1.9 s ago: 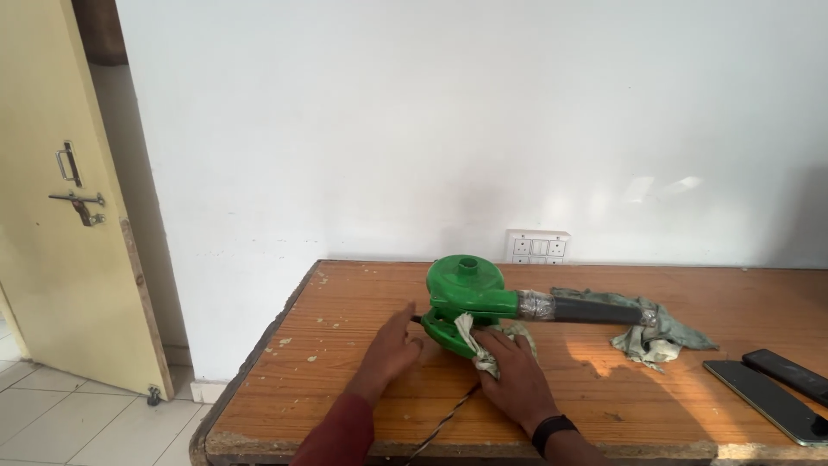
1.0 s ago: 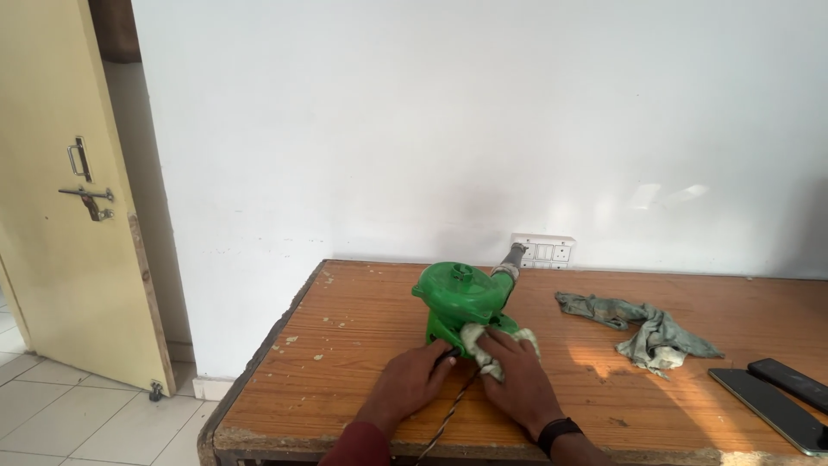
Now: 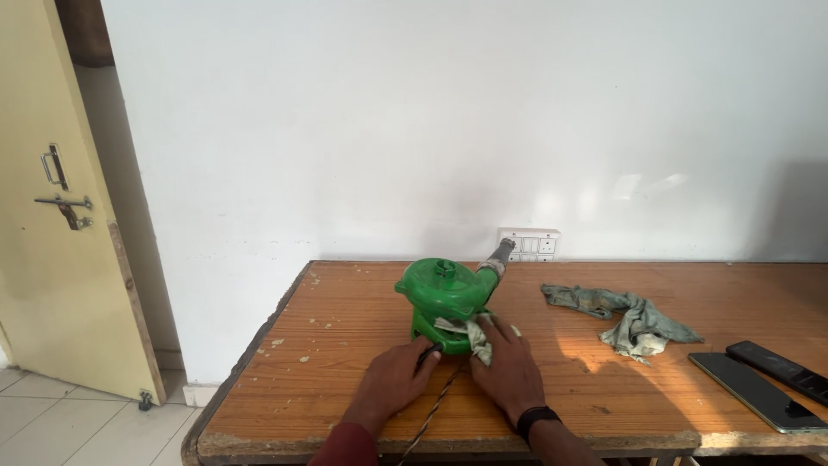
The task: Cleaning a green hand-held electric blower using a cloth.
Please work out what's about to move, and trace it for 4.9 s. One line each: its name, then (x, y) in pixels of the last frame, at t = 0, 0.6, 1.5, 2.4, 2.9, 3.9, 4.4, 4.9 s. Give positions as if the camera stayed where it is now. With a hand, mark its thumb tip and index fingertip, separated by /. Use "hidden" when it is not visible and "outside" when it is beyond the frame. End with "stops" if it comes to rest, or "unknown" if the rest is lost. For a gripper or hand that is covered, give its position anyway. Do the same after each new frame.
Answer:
green electric blower with black nozzle: (446, 298) (458, 305) (429, 293) (442, 309) (440, 308) (447, 309) (432, 309) (432, 316)
white and pale green cloth: (477, 337) (453, 351) (459, 314) (474, 288) (470, 326) (489, 326) (469, 325) (455, 287)
left hand: (437, 353)/(427, 353) (417, 338)/(406, 310) (447, 367)/(429, 330) (453, 368)/(428, 335) (454, 372)/(428, 335) (454, 370)/(427, 337) (453, 372)/(427, 339) (453, 371)/(422, 342)
right hand: (474, 362)/(479, 315) (465, 371)/(458, 347) (453, 331)/(446, 306) (470, 270)/(460, 266) (471, 322)/(466, 308) (484, 313)/(480, 282) (473, 320)/(448, 310) (439, 279)/(429, 278)

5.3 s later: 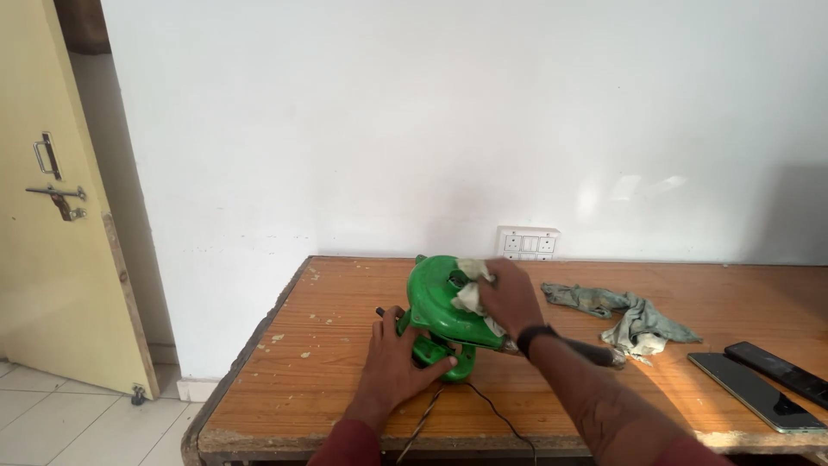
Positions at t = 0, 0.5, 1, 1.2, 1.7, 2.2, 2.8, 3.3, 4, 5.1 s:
green electric blower with black nozzle: (445, 307) (448, 307) (438, 304) (443, 302) (453, 299) (456, 299) (433, 271) (440, 294) (444, 326) (447, 297)
white and pale green cloth: (475, 293) (493, 331) (472, 358) (494, 345) (493, 345) (492, 342) (469, 295) (436, 285) (459, 274) (488, 325)
left hand: (454, 362)/(426, 329) (442, 353)/(413, 321) (432, 345)/(416, 332) (448, 361)/(440, 339) (437, 338)/(432, 327) (437, 348)/(427, 346) (440, 351)/(434, 352) (448, 366)/(450, 359) (452, 369)/(447, 368) (425, 337)/(416, 346)
right hand: (477, 285)/(475, 279) (466, 367)/(472, 338) (465, 387)/(448, 352) (480, 363)/(471, 330) (482, 357)/(477, 331) (490, 342)/(488, 323) (447, 315)/(449, 270) (407, 331)/(382, 307) (393, 301)/(417, 296) (471, 333)/(494, 296)

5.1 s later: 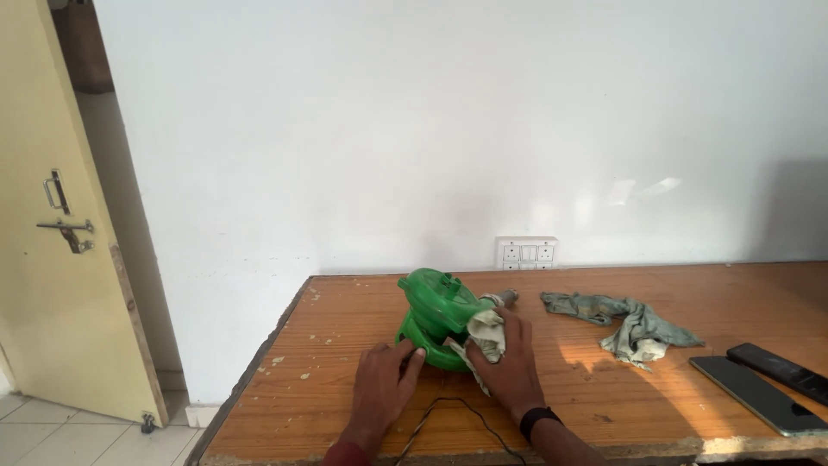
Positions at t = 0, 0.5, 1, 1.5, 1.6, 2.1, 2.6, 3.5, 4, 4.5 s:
green electric blower with black nozzle: (442, 309) (442, 312) (431, 309) (419, 312) (421, 311) (422, 307) (416, 308) (418, 302) (414, 302) (414, 307)
white and pale green cloth: (484, 337) (466, 369) (471, 361) (462, 362) (463, 359) (464, 346) (467, 337) (431, 345) (440, 341) (471, 336)
left hand: (421, 351)/(413, 360) (401, 353)/(400, 327) (436, 373)/(415, 337) (439, 373)/(422, 347) (441, 374)/(424, 347) (439, 368)/(432, 339) (443, 366)/(430, 339) (430, 369)/(424, 352) (434, 364)/(426, 338) (426, 352)/(431, 334)
right hand: (467, 345)/(489, 307) (457, 378)/(453, 345) (471, 352)/(471, 336) (463, 368)/(469, 319) (468, 378)/(458, 331) (467, 365)/(461, 330) (478, 350)/(476, 311) (449, 374)/(434, 337) (448, 373)/(444, 333) (462, 365)/(468, 319)

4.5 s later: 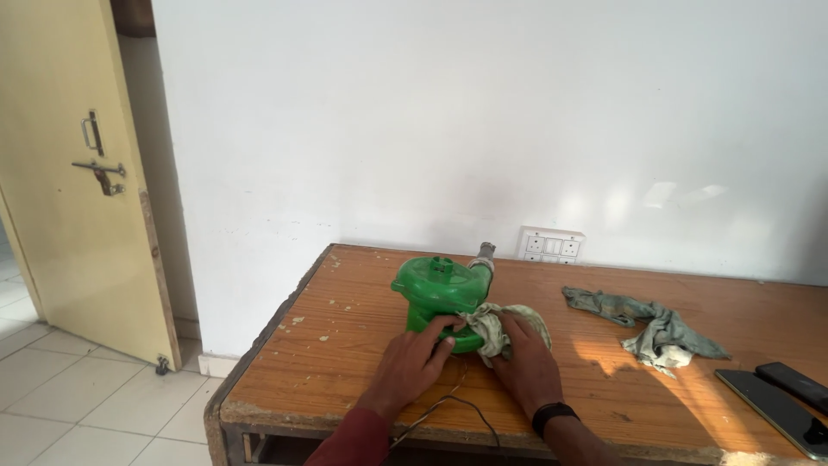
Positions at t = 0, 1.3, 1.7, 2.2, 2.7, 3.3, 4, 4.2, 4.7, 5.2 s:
green electric blower with black nozzle: (441, 293) (440, 291) (439, 293) (445, 291) (440, 295) (450, 295) (448, 302) (446, 301) (460, 290) (462, 297)
white and pale green cloth: (495, 328) (466, 332) (460, 337) (461, 336) (458, 345) (471, 355) (481, 352) (512, 323) (471, 349) (483, 340)
left hand: (452, 339)/(458, 321) (449, 339)/(440, 315) (433, 330)/(435, 320) (441, 333)/(432, 326) (428, 330)/(419, 329) (444, 336)/(435, 327) (424, 328)/(420, 328) (410, 319)/(404, 315) (441, 331)/(423, 304) (444, 350)/(437, 336)
right hand: (483, 355)/(494, 311) (472, 365)/(469, 315) (470, 367)/(465, 316) (469, 367)/(470, 323) (470, 368)/(467, 323) (479, 366)/(476, 322) (498, 349)/(502, 337) (517, 334)/(523, 316) (478, 349)/(485, 332) (483, 346)/(488, 316)

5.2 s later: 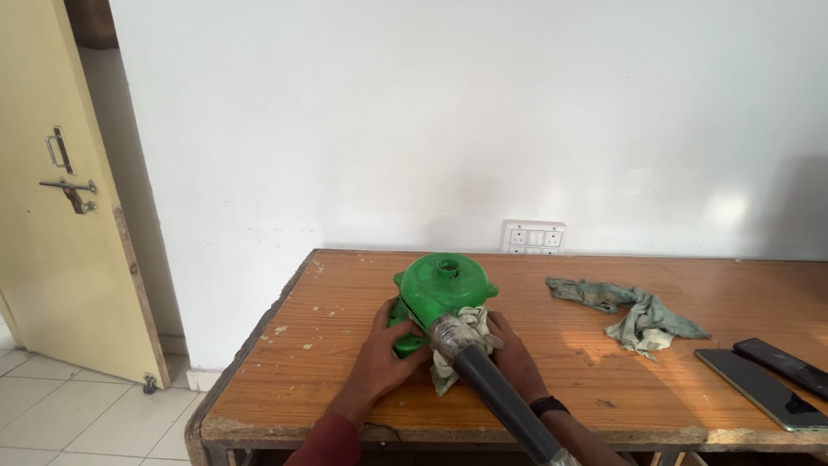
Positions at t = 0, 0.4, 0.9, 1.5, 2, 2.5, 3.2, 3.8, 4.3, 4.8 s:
green electric blower with black nozzle: (445, 295) (464, 306) (424, 288) (456, 305) (451, 302) (448, 303) (433, 292) (440, 292) (437, 294) (424, 292)
white and pale green cloth: (468, 337) (517, 319) (464, 318) (507, 323) (493, 338) (496, 330) (477, 319) (481, 331) (475, 344) (466, 343)
left hand: (429, 349)/(422, 336) (428, 364)/(435, 337) (427, 348)/(424, 333) (431, 364)/(437, 337) (429, 362)/(433, 332) (421, 366)/(427, 333) (430, 360)/(423, 338) (434, 369)/(437, 331) (438, 373)/(443, 332) (442, 363)/(443, 329)
right hand: (468, 343)/(472, 313) (502, 328)/(517, 308) (466, 354)/(460, 323) (497, 326)/(505, 302) (497, 335)/(496, 311) (497, 332)/(495, 317) (482, 340)/(484, 318) (480, 349)/(483, 322) (486, 340)/(487, 331) (474, 347)/(467, 332)

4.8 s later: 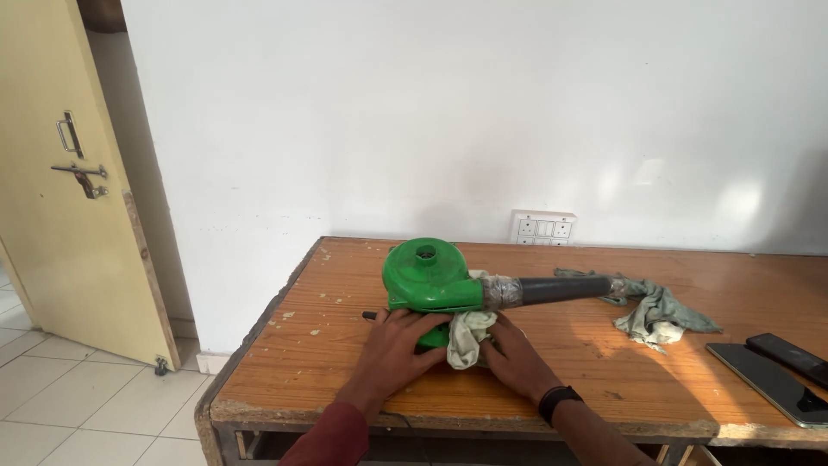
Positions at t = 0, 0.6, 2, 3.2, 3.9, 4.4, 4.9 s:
white and pale green cloth: (470, 333) (461, 339) (485, 315) (474, 301) (463, 317) stops
left hand: (445, 353)/(446, 319) (411, 326)/(421, 303) (431, 351)/(442, 318) (425, 322)/(417, 267) (413, 318)/(395, 275) (437, 331)/(431, 312) (422, 332)/(415, 312)
right hand: (478, 337)/(470, 322) (454, 354)/(465, 324) (471, 344)/(483, 317) (475, 334)/(491, 293) (478, 346)/(475, 308) (479, 349)/(476, 308) (472, 345)/(476, 306)

